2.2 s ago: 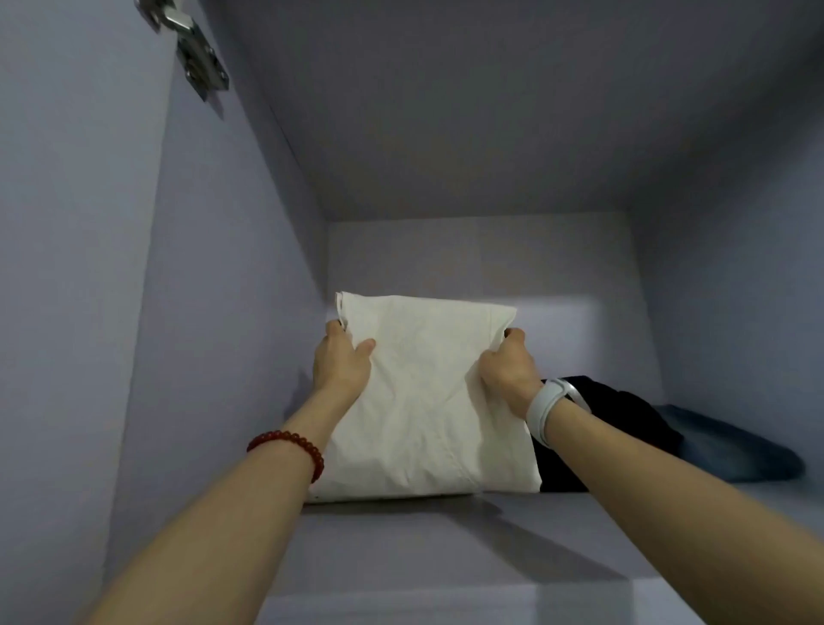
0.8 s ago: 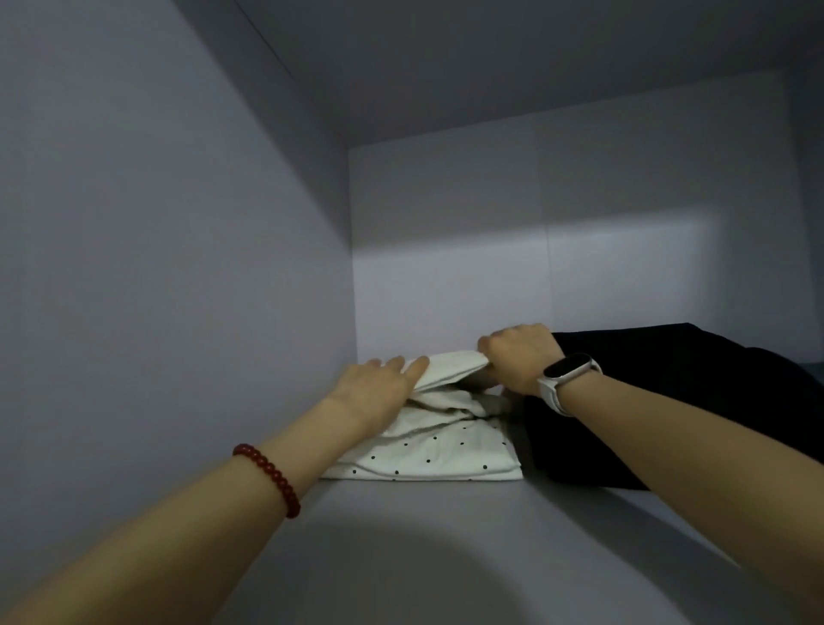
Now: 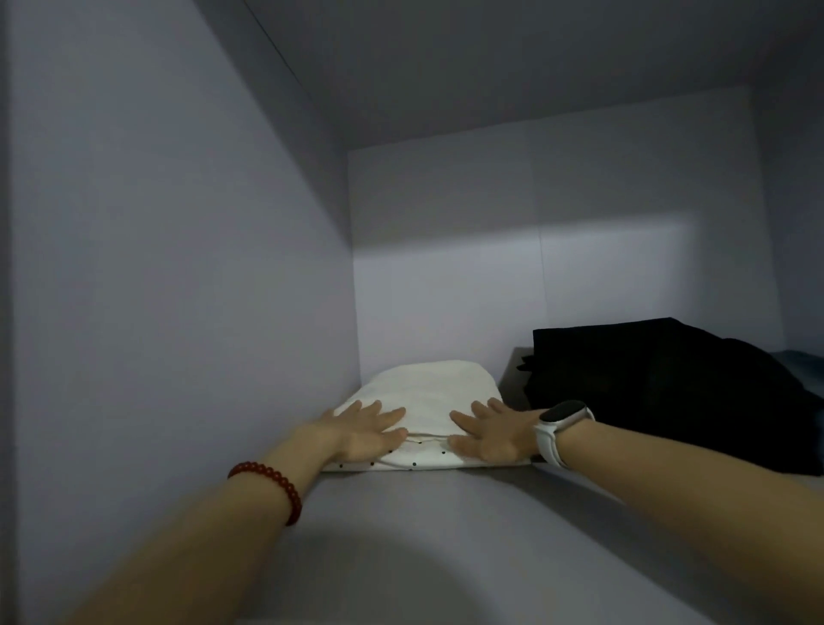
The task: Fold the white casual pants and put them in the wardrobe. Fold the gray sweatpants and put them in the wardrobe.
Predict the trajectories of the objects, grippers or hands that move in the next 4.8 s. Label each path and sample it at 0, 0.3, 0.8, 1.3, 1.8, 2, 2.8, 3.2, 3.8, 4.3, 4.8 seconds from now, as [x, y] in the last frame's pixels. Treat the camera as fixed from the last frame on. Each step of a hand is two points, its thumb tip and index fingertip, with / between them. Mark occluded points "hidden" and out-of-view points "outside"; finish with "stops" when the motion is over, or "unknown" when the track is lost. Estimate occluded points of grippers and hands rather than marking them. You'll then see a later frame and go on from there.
white casual pants: [425, 397] [436, 453] stops
left hand: [403, 432]/[399, 405] [365, 424]/[365, 370] unknown
right hand: [448, 441]/[453, 411] [447, 426]/[438, 400] unknown

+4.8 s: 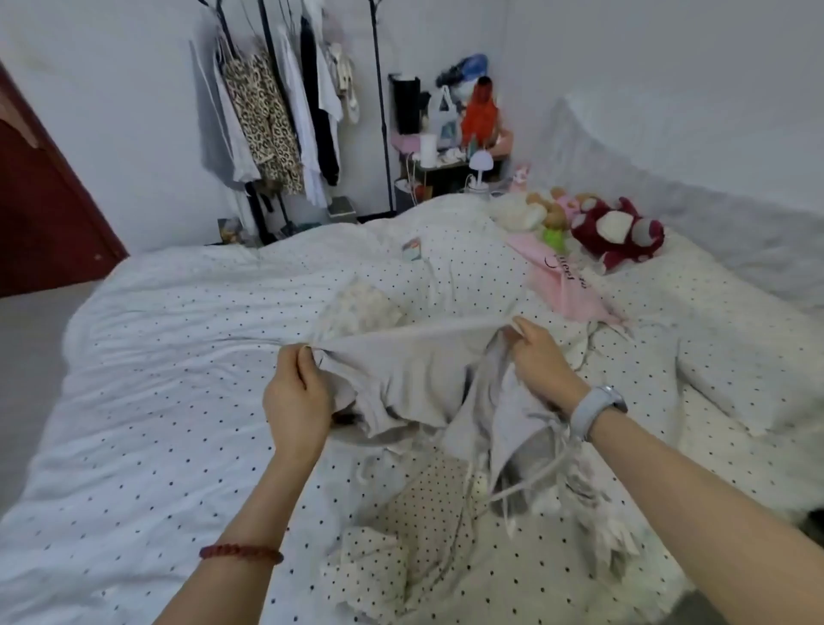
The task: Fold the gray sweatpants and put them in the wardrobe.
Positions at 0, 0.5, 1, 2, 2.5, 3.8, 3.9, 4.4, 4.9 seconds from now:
gray sweatpants: [418, 380] [385, 406] [230, 617] outside outside [165, 441] [187, 433] [233, 422] [223, 466]
left hand: [301, 348]/[314, 348] [313, 392]/[323, 365] outside/[6, 607] unknown
right hand: [514, 331]/[495, 330] [435, 266]/[406, 254] outside/[140, 614] unknown

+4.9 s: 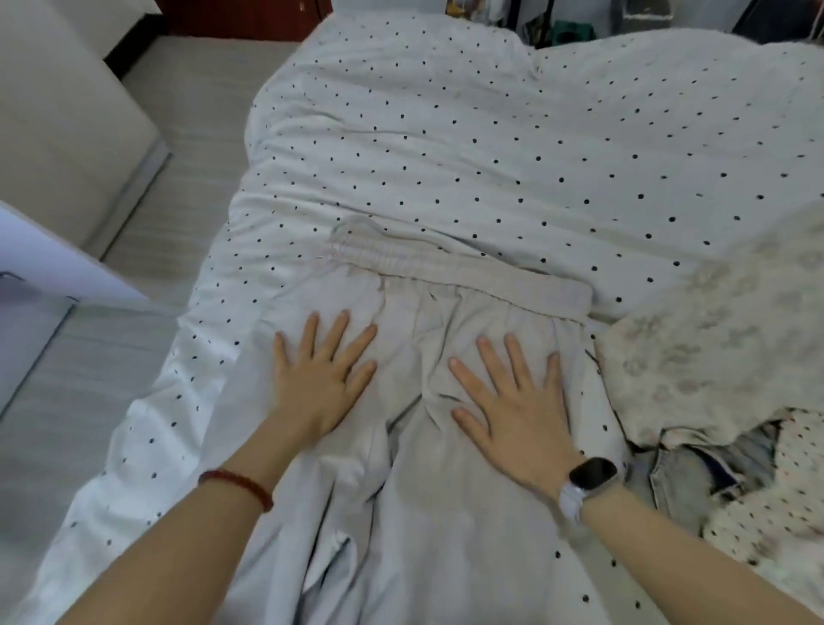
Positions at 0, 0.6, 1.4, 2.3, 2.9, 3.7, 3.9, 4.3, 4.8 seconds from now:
gray sweatpants: [406, 470] [335, 576] outside outside outside outside outside outside outside
left hand: [369, 361]/[367, 318] outside outside outside outside outside outside outside outside
right hand: [455, 402]/[456, 366] outside outside outside outside outside outside outside outside

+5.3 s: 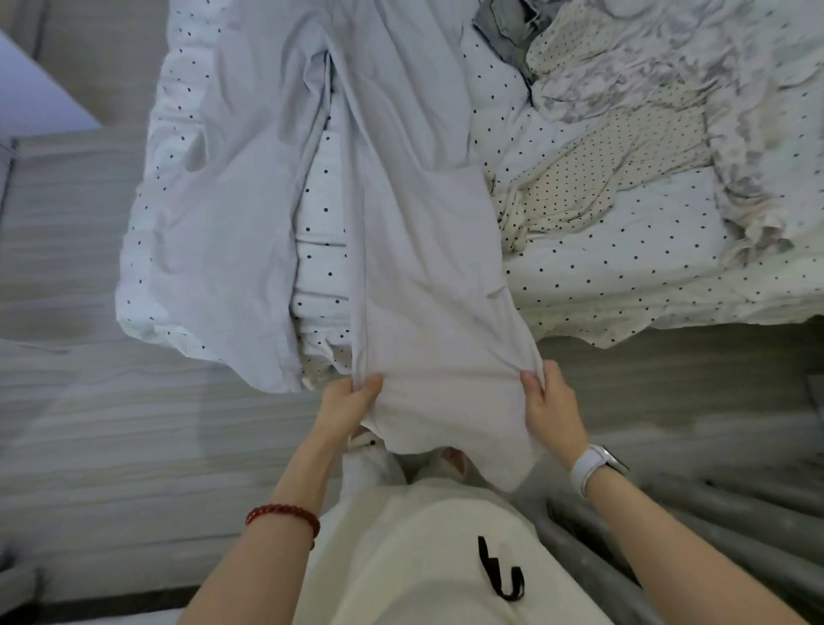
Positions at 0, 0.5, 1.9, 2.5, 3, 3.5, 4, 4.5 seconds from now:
gray sweatpants: [360, 167] [353, 140] [325, 76] [337, 79] [368, 114] [399, 115] [408, 137] [405, 144]
left hand: [377, 378]/[378, 385] [346, 330]/[333, 318] [243, 117]/[220, 103] [264, 170]/[270, 151] [337, 226]/[342, 220] [392, 254]/[396, 254] [406, 288]/[395, 302] [367, 285]/[370, 296]
right hand: [524, 373]/[532, 384] [486, 324]/[486, 306] [312, 82]/[316, 98] [250, 131]/[256, 139] [393, 87]/[383, 94] [439, 200]/[463, 204] [488, 274]/[481, 279] [475, 289]/[478, 293]

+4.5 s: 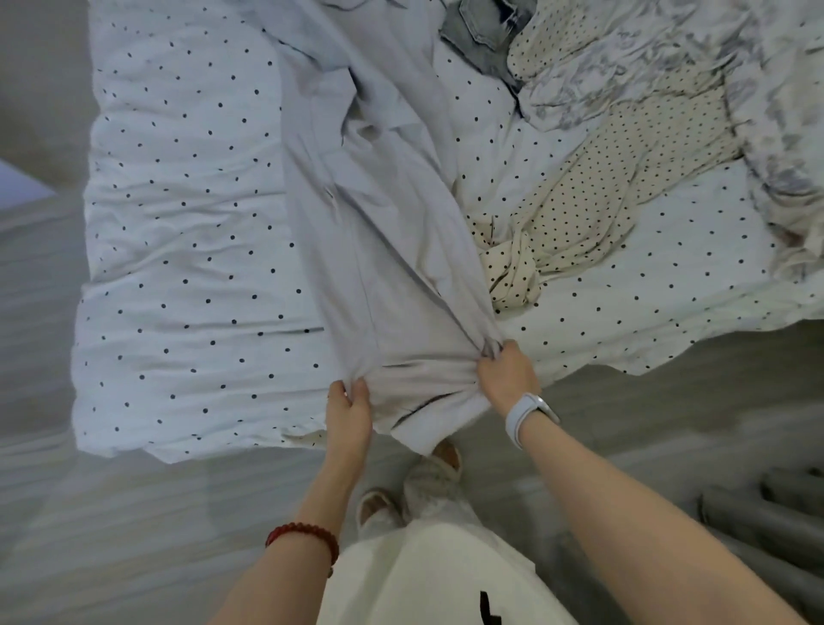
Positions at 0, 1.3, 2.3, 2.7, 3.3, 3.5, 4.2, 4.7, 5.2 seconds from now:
gray sweatpants: [380, 200] [393, 245] [386, 205] [370, 178] [326, 77] [343, 64] [347, 26] [366, 54] [373, 69]
left hand: [359, 377]/[365, 392] [354, 411]/[352, 404] [347, 352]/[335, 334] [265, 136]/[264, 132] outside outside outside outside outside
right hand: [487, 357]/[492, 359] [530, 413]/[518, 413] [488, 323]/[477, 314] [398, 106]/[391, 106] outside outside outside outside outside

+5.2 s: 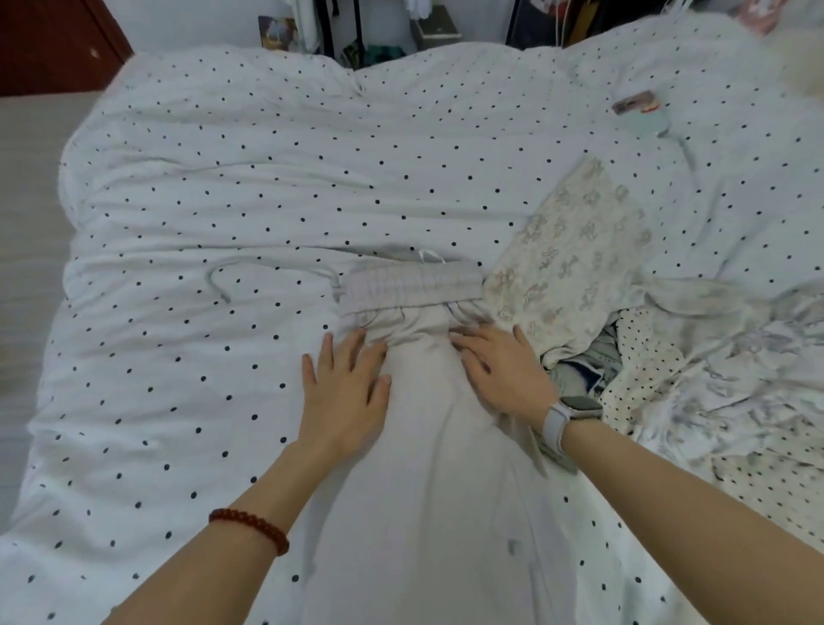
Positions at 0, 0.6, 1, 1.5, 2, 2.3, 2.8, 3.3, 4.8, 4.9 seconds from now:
gray sweatpants: [431, 470] [422, 430] [430, 424] hidden outside outside hidden outside outside outside
left hand: [388, 369]/[381, 338] [371, 286]/[364, 280] [347, 229]/[331, 208] unknown
right hand: [460, 344]/[451, 324] [446, 267]/[449, 282] [470, 205]/[476, 192] unknown

